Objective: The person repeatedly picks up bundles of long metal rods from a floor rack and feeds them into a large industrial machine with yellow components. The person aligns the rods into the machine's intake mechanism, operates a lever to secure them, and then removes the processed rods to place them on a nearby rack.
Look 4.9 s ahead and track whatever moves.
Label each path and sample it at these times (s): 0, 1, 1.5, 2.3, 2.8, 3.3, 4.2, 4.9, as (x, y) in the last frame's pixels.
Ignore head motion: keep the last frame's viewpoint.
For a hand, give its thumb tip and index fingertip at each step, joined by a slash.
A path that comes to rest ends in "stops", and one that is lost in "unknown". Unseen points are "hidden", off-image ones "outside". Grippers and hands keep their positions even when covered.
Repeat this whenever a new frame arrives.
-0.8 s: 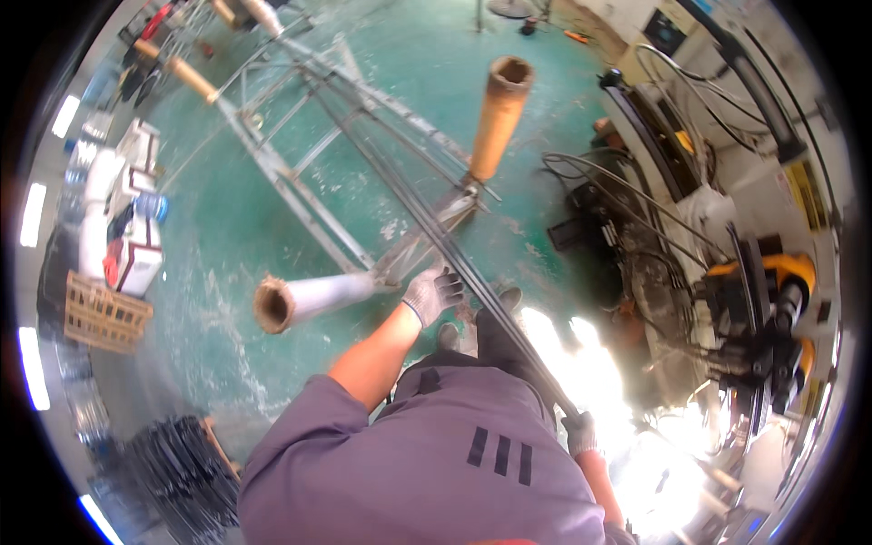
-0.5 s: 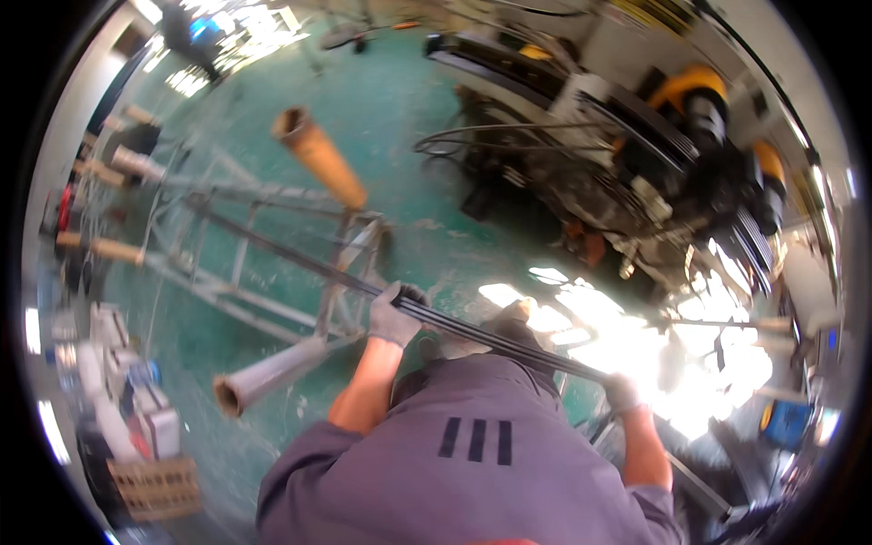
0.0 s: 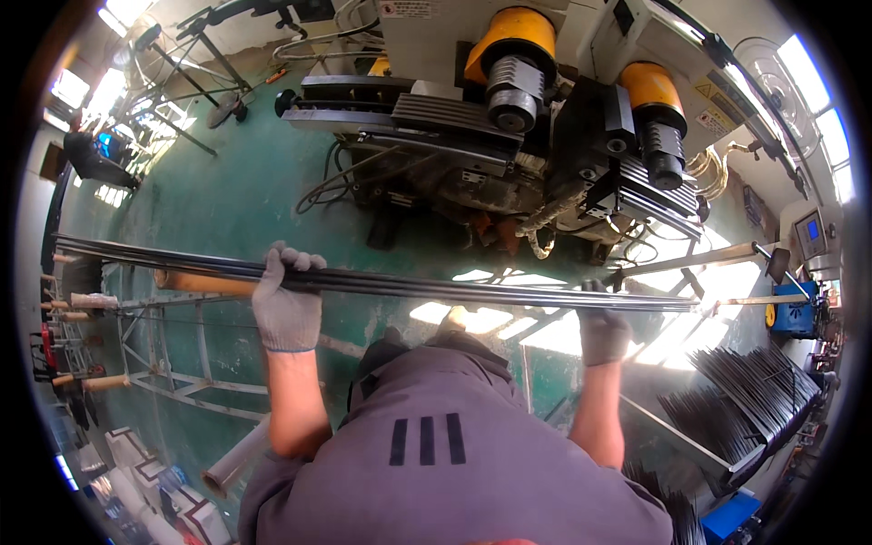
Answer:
bundle of long dark metal rods: (402, 286) (449, 130) (452, 134) (434, 132) (435, 136) (441, 141) (365, 127) (412, 147)
left hand: (273, 255)/(281, 247) (321, 109)/(328, 101) (302, 91)/(319, 86) (306, 103)/(321, 98) (327, 106)/(342, 102) (308, 104)/(322, 99) (194, 128)/(208, 123) (198, 120)/(213, 117)
right hand: (606, 296)/(605, 285) (572, 149)/(571, 152) (571, 154)/(567, 154) (561, 152)/(566, 151) (578, 179)/(568, 181) (580, 240)/(567, 243) (501, 339)/(511, 336) (496, 292)/(496, 298)

